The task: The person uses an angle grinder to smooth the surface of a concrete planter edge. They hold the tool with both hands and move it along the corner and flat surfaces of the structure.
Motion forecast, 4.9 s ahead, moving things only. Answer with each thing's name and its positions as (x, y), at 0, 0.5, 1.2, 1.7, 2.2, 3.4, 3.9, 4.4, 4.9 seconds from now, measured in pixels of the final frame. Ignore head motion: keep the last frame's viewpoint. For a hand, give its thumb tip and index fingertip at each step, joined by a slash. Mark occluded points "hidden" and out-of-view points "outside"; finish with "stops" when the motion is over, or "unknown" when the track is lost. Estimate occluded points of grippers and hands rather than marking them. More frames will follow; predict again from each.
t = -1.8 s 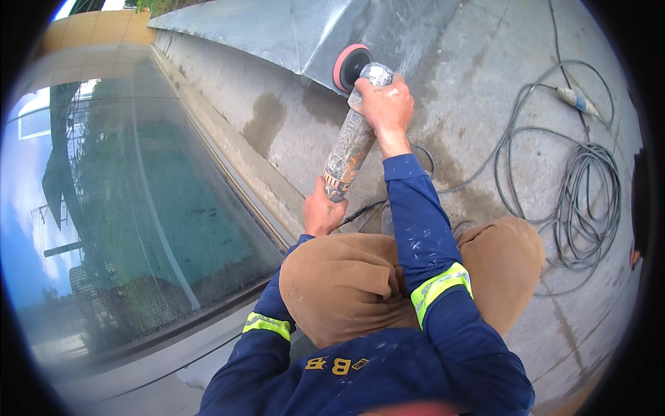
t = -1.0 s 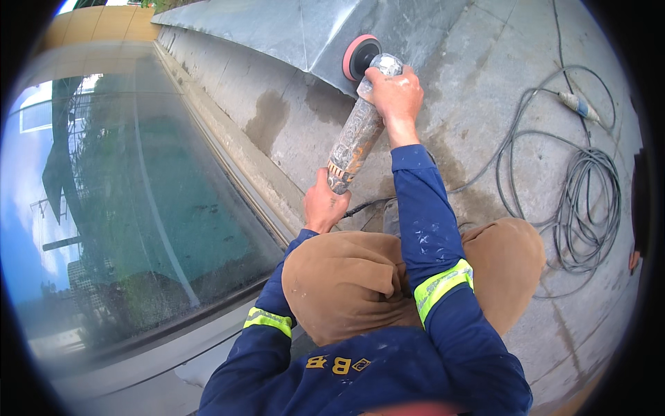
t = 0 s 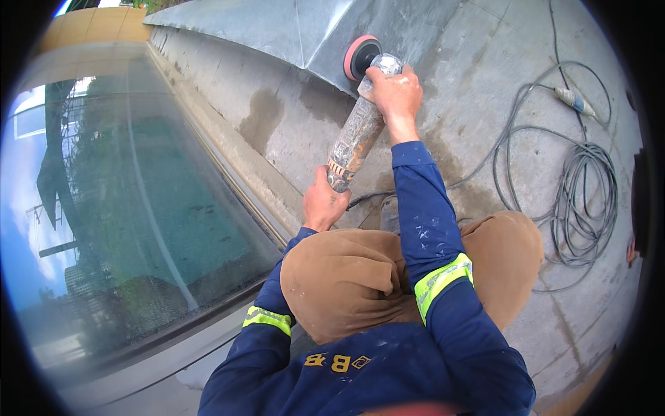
angle grinder with pink pad: (362, 124) (357, 126) (358, 128) (365, 139) (361, 136) (355, 137) (353, 137) (353, 133) (357, 141)
right hand: (368, 73)/(393, 75) (364, 74)/(389, 75) (365, 75)/(389, 78) (373, 88)/(398, 84) (371, 89)/(392, 76) (363, 91)/(385, 75) (362, 93)/(383, 77) (361, 88)/(382, 69) (364, 94)/(385, 76)

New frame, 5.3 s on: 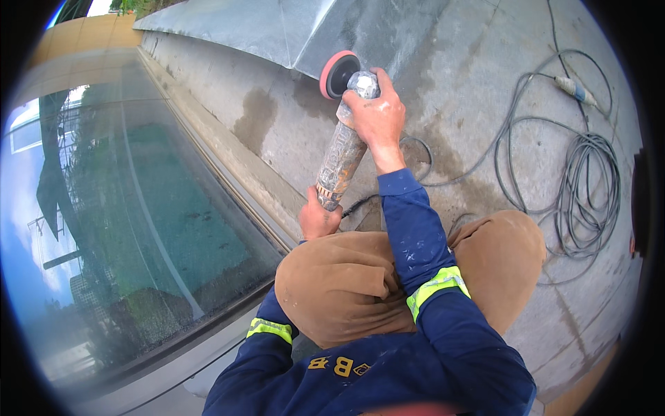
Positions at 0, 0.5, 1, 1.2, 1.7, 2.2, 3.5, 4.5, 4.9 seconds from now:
angle grinder with pink pad: (346, 139) (347, 130) (344, 131) (349, 128) (345, 129) (348, 125) (358, 132) (350, 141) (353, 137)
right hand: (351, 91)/(374, 70) (349, 85)/(372, 61) (350, 81)/(372, 58) (351, 79)/(375, 55) (350, 80)/(374, 54) (352, 78)/(376, 53) (369, 84)/(393, 66) (353, 99)/(384, 73) (361, 95)/(388, 75)

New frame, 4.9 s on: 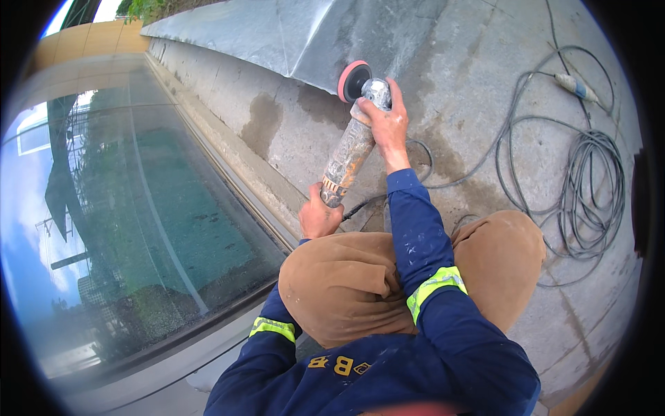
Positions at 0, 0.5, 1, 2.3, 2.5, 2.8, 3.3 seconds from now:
right hand: (360, 100)/(386, 80) (345, 103)/(374, 74) (355, 106)/(382, 84) (357, 99)/(383, 78) (359, 111)/(385, 90) (351, 105)/(378, 80) (351, 97)/(378, 74)

